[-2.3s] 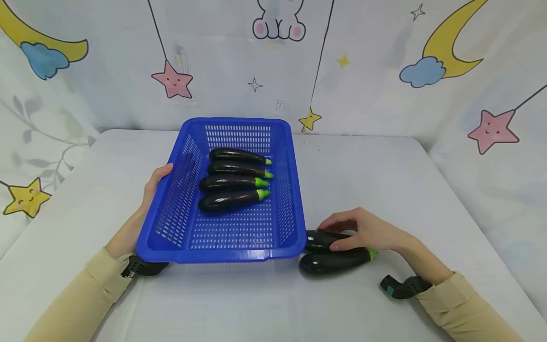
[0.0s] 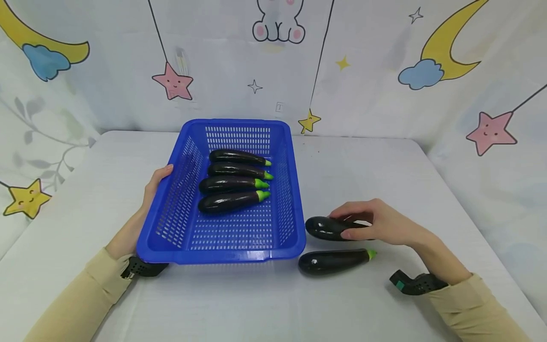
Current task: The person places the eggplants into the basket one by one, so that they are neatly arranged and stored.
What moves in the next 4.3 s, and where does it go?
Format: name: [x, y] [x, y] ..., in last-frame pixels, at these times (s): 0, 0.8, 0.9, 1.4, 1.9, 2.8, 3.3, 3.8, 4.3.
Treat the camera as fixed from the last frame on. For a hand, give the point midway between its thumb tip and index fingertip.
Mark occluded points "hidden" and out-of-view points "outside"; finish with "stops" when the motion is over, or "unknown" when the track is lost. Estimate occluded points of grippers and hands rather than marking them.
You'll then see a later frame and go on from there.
dark purple eggplant: [338, 229] [332, 206] [328, 205] [307, 204] [290, 202] [264, 202] [247, 195] [222, 181] [217, 191]
right hand: [340, 227] [337, 204] [332, 204] [310, 202] [292, 201] [266, 200] [247, 192] [220, 177] [211, 189]

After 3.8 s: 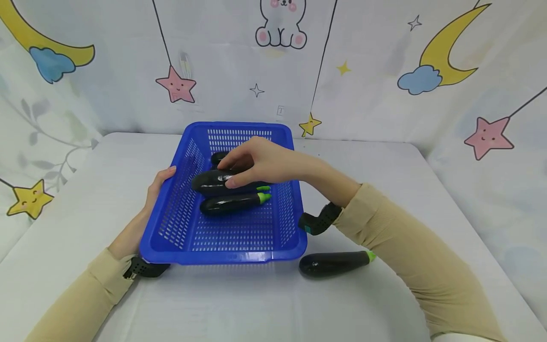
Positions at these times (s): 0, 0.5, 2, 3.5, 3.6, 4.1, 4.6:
dark purple eggplant: [226, 182] [220, 193] [220, 219] stops
right hand: [223, 179] [214, 190] [217, 216] [250, 183] [256, 183] [277, 186] [299, 189]

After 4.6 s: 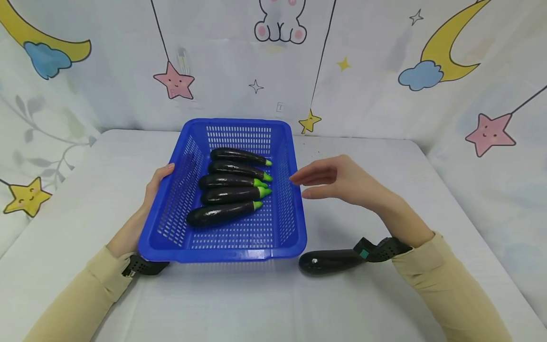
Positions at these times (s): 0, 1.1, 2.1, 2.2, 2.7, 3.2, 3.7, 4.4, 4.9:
dark purple eggplant: [334, 260] [334, 260] [334, 260] [334, 260] [333, 261] [333, 260] [336, 256] [346, 240] [342, 232]
right hand: [299, 187] [335, 231] [331, 252] [331, 253] [330, 258] [330, 259] [334, 254] [344, 239] [343, 228]

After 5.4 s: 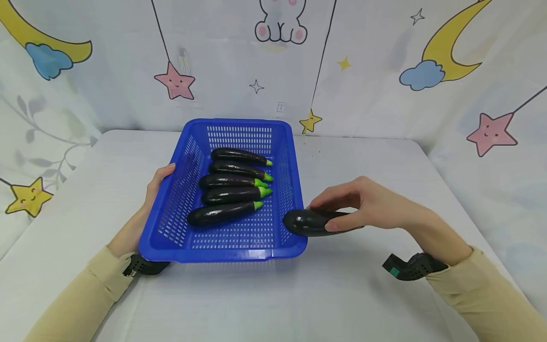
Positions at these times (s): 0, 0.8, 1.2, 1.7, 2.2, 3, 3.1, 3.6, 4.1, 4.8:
dark purple eggplant: [323, 222] [286, 218] [275, 217] [249, 202] [225, 193] [218, 220] [219, 224] [223, 233] [226, 237] [226, 238]
right hand: [322, 218] [285, 215] [270, 214] [243, 198] [211, 188] [204, 219] [205, 224] [212, 234] [215, 236] [223, 212]

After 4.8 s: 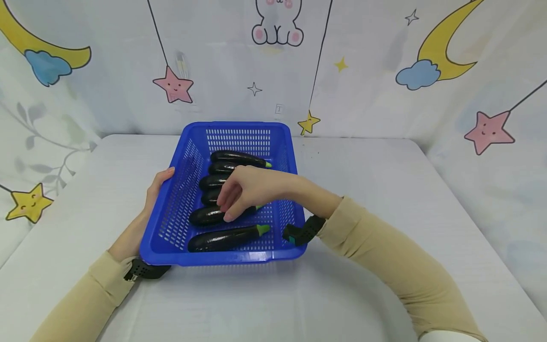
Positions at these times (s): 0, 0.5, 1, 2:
right hand: [223, 214] [246, 205] [270, 203] [335, 194]

